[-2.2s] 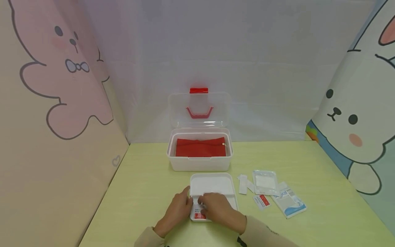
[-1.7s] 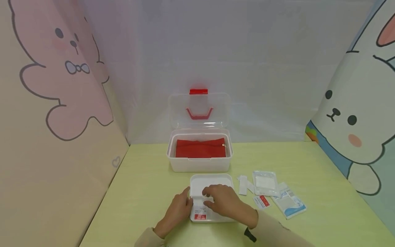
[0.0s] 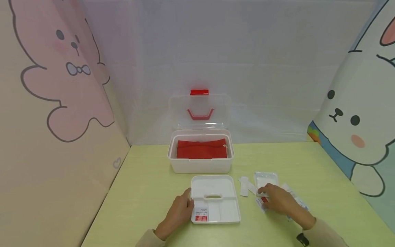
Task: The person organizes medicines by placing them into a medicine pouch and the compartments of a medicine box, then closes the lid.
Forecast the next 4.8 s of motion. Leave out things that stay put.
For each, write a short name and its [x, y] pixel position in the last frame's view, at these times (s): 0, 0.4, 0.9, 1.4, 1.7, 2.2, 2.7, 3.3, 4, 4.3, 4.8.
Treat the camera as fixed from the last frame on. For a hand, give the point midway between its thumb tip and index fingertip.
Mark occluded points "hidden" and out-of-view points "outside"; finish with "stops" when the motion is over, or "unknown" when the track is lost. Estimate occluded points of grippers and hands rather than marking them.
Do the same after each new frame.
red and white wipe packet: [262, 202] [262, 203] [262, 203] [262, 203] [262, 203] [262, 203] [262, 203] [265, 203] [250, 193] [239, 196] [231, 208]
right hand: [260, 201] [261, 205] [259, 206] [257, 206] [258, 208] [258, 206] [259, 203] [259, 197] [249, 186] [238, 189] [229, 201]

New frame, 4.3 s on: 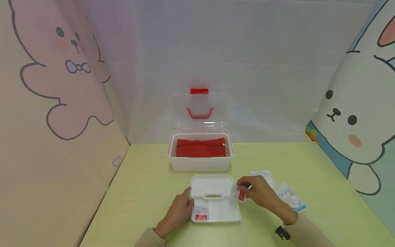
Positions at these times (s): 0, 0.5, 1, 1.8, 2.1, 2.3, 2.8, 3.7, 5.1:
red and white wipe packet: [238, 194] [230, 206] [227, 212] stops
right hand: [237, 187] [228, 200] [225, 206] [225, 210] [225, 211] [225, 211] [230, 196] [240, 175] [242, 180]

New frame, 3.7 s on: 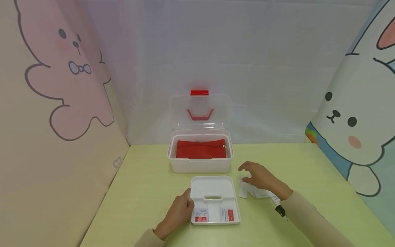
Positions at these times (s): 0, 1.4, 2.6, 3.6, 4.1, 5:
white wrapped adhesive bandage: [243, 189] [243, 188] [244, 176] [223, 182] [216, 199] [215, 210]
right hand: [240, 176] [242, 182] [244, 168] [223, 176] [215, 191] [213, 204]

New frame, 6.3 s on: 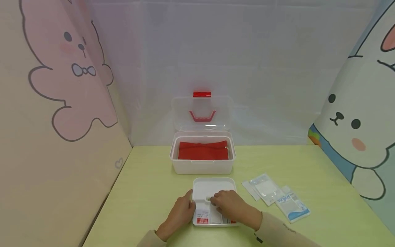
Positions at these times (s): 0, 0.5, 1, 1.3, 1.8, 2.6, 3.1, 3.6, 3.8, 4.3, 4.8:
white wrapped adhesive bandage: [251, 191] [251, 191] [251, 191] [251, 191] [251, 191] [253, 192] [251, 191] [247, 175] [247, 172] [239, 169] [226, 178]
right hand: [214, 207] [218, 199] [231, 184] [239, 178] [245, 179] [245, 184] [246, 179] [249, 167] [250, 164] [243, 163] [230, 171]

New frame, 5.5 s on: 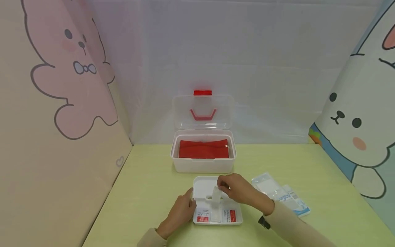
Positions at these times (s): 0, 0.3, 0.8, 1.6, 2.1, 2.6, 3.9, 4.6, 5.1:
white wrapped adhesive bandage: [217, 196] [216, 202] [216, 209] stops
right hand: [219, 189] [218, 194] [216, 201] [215, 204] [214, 206] [215, 212] [241, 180] [262, 175] [267, 178]

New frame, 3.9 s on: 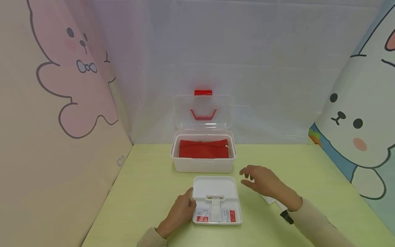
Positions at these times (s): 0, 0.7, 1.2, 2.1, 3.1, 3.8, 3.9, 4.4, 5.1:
clear square gauze packet: [269, 199] [269, 199] [266, 188] [264, 182] [264, 160] [251, 152] [246, 151] [222, 154] [205, 181]
right hand: [241, 180] [262, 175] [267, 178] [267, 179] [270, 156] [257, 153] [254, 154] [230, 161] [214, 180]

